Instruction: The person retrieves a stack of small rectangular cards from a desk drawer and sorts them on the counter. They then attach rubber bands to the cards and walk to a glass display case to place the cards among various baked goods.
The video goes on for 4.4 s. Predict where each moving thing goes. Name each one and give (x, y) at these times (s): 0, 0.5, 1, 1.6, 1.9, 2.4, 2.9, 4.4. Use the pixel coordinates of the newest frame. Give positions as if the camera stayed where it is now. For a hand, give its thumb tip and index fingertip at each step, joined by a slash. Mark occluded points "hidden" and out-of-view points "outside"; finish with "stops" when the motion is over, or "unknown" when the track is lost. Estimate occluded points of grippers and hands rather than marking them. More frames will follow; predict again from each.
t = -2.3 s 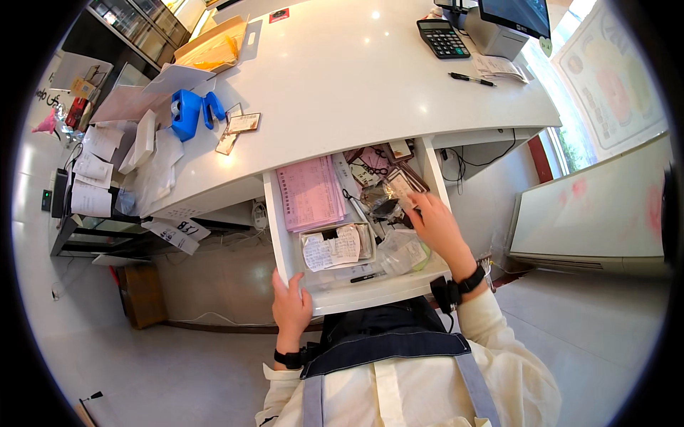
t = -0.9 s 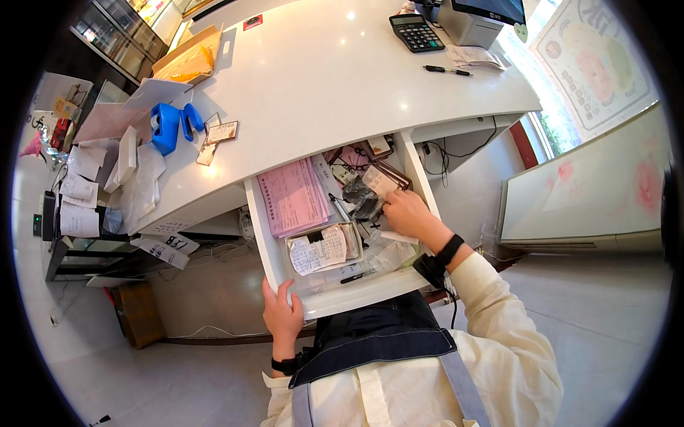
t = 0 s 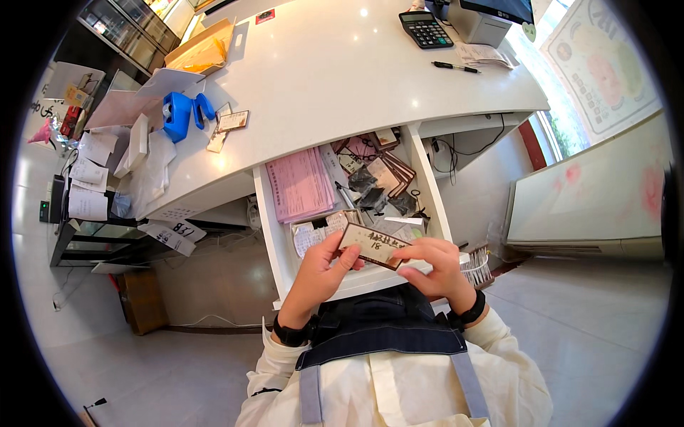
price card marked 18: (374, 247) (392, 173) (384, 174) hidden hidden hidden hidden hidden
price card with three handwritten lines: hidden hidden hidden (72, 91) (72, 91) (85, 79) (55, 107) (129, 183)
black ring-top card stand: hidden hidden hidden (80, 96) (80, 96) (97, 82) (63, 101) (146, 203)
left hand: (357, 250)/(362, 237) (278, 284)/(283, 278) (216, 280)/(207, 264) (155, 242)/(158, 234) (140, 259)/(144, 253) (130, 272)/(132, 266) (118, 255)/(121, 248) (134, 206)/(140, 205)
right hand: (402, 261)/(400, 250) (405, 207)/(412, 182) (428, 192)/(428, 173) (107, 81)/(103, 73) (82, 82)/(78, 76) (95, 73)/(93, 67) (65, 86)/(61, 89) (117, 180)/(132, 186)

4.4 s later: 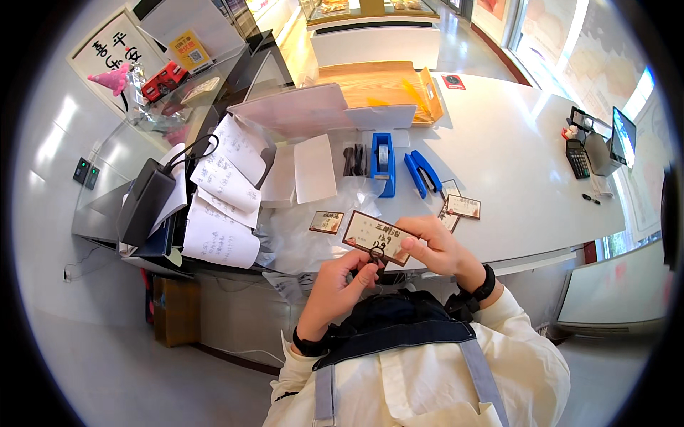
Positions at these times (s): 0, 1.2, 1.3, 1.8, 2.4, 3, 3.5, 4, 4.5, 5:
white desk drawer: (513, 263) (513, 263) (513, 263) (521, 265) (517, 294) (524, 299) stops
price card with three handwritten lines: (379, 238) (466, 268) (476, 275) (477, 287) (495, 340) (489, 348) (474, 296) hidden hidden hidden
small brown-bordered price card: (326, 222) (326, 222) (326, 222) (309, 219) (315, 240) (446, 299) (475, 307) hidden hidden hidden
black ring-top card stand: (377, 264) (335, 263) (317, 252) (318, 227) (279, 262) (391, 281) (424, 284) (412, 285) (394, 282) (387, 277)
price card with faint handwriting: (463, 207) (463, 207) (463, 207) (463, 207) (463, 207) (463, 207) (463, 207) (463, 207) (463, 207) (453, 193)
left hand: (375, 268)/(376, 267) (344, 278)/(341, 269) (334, 265)/(326, 253) (319, 227)/(320, 225) (274, 242)/(281, 259) (422, 275)/(414, 284) (448, 289)/(449, 283) (429, 281)/(432, 290) (405, 286)/(410, 292) (394, 285)/(400, 289)
right hand: (404, 239)/(398, 247) (475, 278)/(476, 274) (483, 284)/(487, 280) (488, 291)/(489, 288) (496, 349)/(500, 342) (491, 355)/(491, 359) (482, 304)/(487, 294) (544, 265)/(549, 262) (511, 249)/(511, 246) (460, 207)/(462, 186)

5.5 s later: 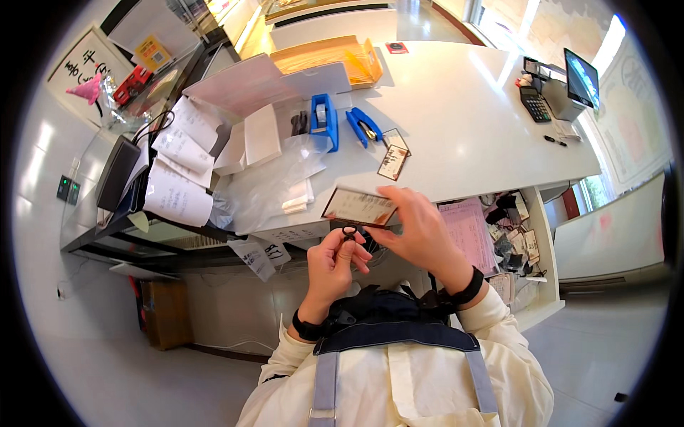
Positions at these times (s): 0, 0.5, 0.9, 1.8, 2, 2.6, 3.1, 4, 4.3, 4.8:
black ring-top card stand: (352, 237) (355, 243) (358, 246) (348, 248) (349, 247) (339, 250) (373, 239) (299, 239) (309, 239) (303, 242)
price card with faint handwriting: (359, 207) (354, 217) (361, 224) (360, 233) (361, 231) (349, 221) (373, 221) (296, 223) (292, 230) (293, 231)
price card with bold handwriting: (392, 162) (392, 162) (392, 162) (392, 162) (392, 162) (392, 162) (392, 162) (399, 167) (371, 171) (339, 217)
black ring-top card stand: hidden hidden hidden hidden hidden (493, 228) (397, 269) (335, 237) (337, 254) (339, 252)
left hand: (352, 238)/(361, 240) (357, 246)/(366, 245) (359, 251)/(367, 253) (350, 253)/(348, 251) (351, 254)/(342, 253) (336, 254)/(349, 253) (370, 247)/(390, 265) (316, 235)/(331, 241) (325, 242)/(334, 241) (323, 240)/(329, 230)
right hand: (376, 223)/(388, 183) (375, 236)/(374, 192) (379, 243)/(378, 200) (477, 232)/(481, 220) (508, 240)/(509, 238) (489, 238)/(490, 238) (392, 270)/(383, 273) (412, 157)/(398, 147) (391, 173)/(388, 160) (365, 224)/(363, 209)

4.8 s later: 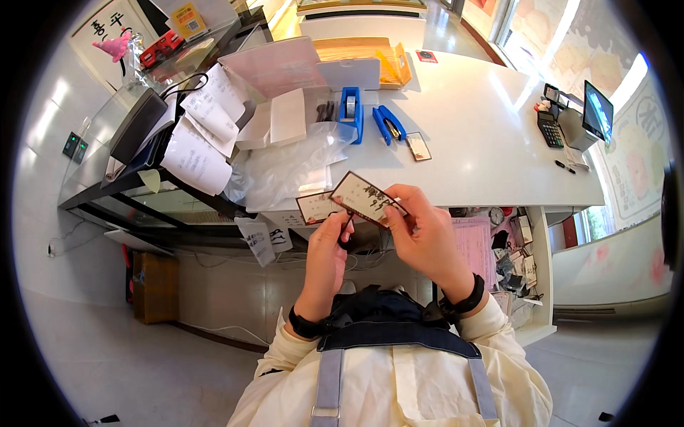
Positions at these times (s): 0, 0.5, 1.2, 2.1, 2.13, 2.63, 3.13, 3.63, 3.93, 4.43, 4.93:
black ring-top card stand: (322, 223) (316, 224) (320, 229) (339, 213) (339, 213) hidden hidden hidden hidden hidden hidden
price card with faint handwriting: (318, 207) (301, 210) (308, 213) (343, 201) (341, 197) (343, 199) (289, 207) (276, 219) (305, 222) (341, 207) (330, 222)
price card with bold handwriting: (366, 200) (361, 206) (368, 219) (329, 201) (329, 199) (340, 218) (309, 226) (296, 237) (309, 252) (361, 238) (348, 255)
price card with two handwritten lines: (418, 146) (418, 146) (418, 146) (418, 146) (418, 146) (418, 146) (419, 145) (445, 143) (442, 200) (418, 205) (402, 198)
black ring-top card stand: (356, 237) (356, 240) (367, 241) (356, 240) (358, 240) (370, 237) (335, 220) (316, 231) (352, 242) hidden hidden
black ring-top card stand: hidden hidden hidden (507, 228) (504, 224) (374, 211) (325, 199) (284, 204) (322, 202) (357, 194) (330, 199)
left hand: (343, 223)/(350, 214) (355, 233)/(356, 231) (363, 241)/(359, 240) (351, 224)/(355, 218) (354, 223)/(357, 216) (360, 232)/(363, 223) (330, 232)/(321, 234) (325, 242)/(311, 239) (351, 264)/(339, 255) (379, 265)/(378, 248) (375, 266)/(371, 254)
right hand: (390, 210)/(391, 195) (387, 216)/(384, 202) (399, 229)/(382, 204) (507, 240)/(507, 235) (504, 239)/(504, 234) (391, 234)/(381, 224) (414, 155)/(429, 143) (441, 154)/(440, 151) (440, 214)/(435, 202) (441, 220)/(438, 174) (423, 207)/(430, 182)

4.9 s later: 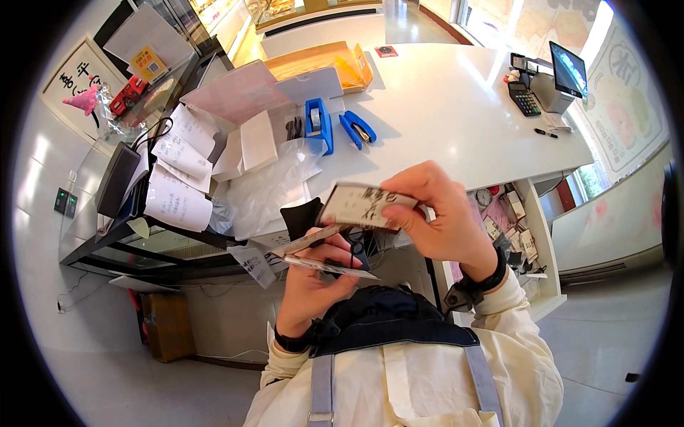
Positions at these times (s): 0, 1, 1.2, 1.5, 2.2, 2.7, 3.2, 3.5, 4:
price card with faint handwriting: (308, 240) (290, 215) (292, 219) (296, 224) (308, 212) (321, 196) (312, 198) (306, 197) (296, 200)
price card with bold handwriting: (331, 268) (316, 225) (309, 207) (308, 200) (327, 194) (346, 183) (332, 190) (332, 187) (327, 192)
price card with two handwritten lines: (368, 206) (361, 204) (345, 252) (349, 259) (346, 244) (347, 204) (358, 201) (349, 206) (342, 210)
black ring-top card stand: hidden hidden (312, 226) (329, 212) (336, 207) hidden hidden hidden hidden
black ring-top card stand: (303, 218) (356, 243) (353, 236) (350, 228) (356, 230) (360, 231) (356, 224) (351, 222) (345, 227)
left hand: (359, 275)/(353, 264) (327, 246)/(337, 236) (314, 230)/(330, 221) (314, 219)/(326, 211) (343, 220)/(350, 215) (367, 236)/(360, 235) (360, 236)/(349, 233) (349, 232)/(340, 231) (341, 232)/(332, 234)
right hand: (389, 212)/(390, 185) (381, 220)/(379, 204) (356, 249)/(356, 238) (363, 245)/(363, 242) (358, 245)/(358, 237) (373, 199)/(372, 193) (376, 198)/(373, 194) (370, 205)/(368, 197) (363, 211)/(361, 203)

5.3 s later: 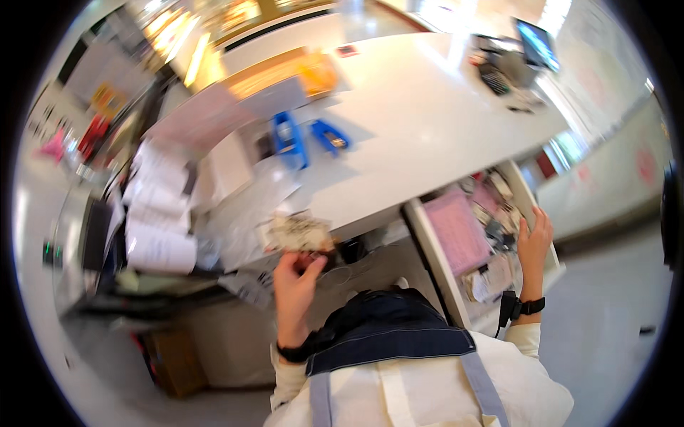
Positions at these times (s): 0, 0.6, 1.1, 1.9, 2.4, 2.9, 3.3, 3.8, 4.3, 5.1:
white desk drawer: (483, 243) (506, 253) (530, 226) hidden hidden hidden hidden hidden hidden hidden
black ring-top card stand: hidden hidden hidden hidden hidden hidden hidden hidden (448, 5) (343, 2)
price card with faint handwriting: (276, 235) (345, 213) (494, 212) (595, 145) (585, 107) (549, 87) (539, 53) (502, 24) (444, 2) (336, 2)
price card with bold handwriting: (299, 226) (334, 228) (485, 217) (602, 160) (592, 114) (552, 83) (546, 59) (512, 24) outside outside
price card with two handwritten lines: (301, 238) (326, 243) (479, 234) (601, 170) (598, 122) (565, 91) (546, 63) (514, 33) (457, 9) (351, 2)
black ring-top card stand: hidden hidden hidden hidden hidden hidden hidden (514, 27) (450, 1) outside
black ring-top card stand: (315, 258) (364, 254) (491, 251) (599, 175) (595, 128) (567, 95) (550, 68) (519, 36) (458, 8) (357, 1)
left hand: (320, 260)/(313, 259) (356, 265)/(350, 253) (486, 258)/(482, 248) (599, 177)/(598, 172) (596, 129)/(593, 126) (569, 103)/(559, 92) (548, 67)/(547, 62) (515, 35)/(511, 29) (453, 6)/(447, 3) (352, 1)/outside
right hand: (523, 225)/(537, 214) (501, 296)/(504, 300) (462, 263)/(451, 261) (616, 185)/(617, 180) (605, 125)/(605, 124) (573, 88)/(572, 87) (562, 59)/(560, 59) (517, 23)/(515, 19) outside outside

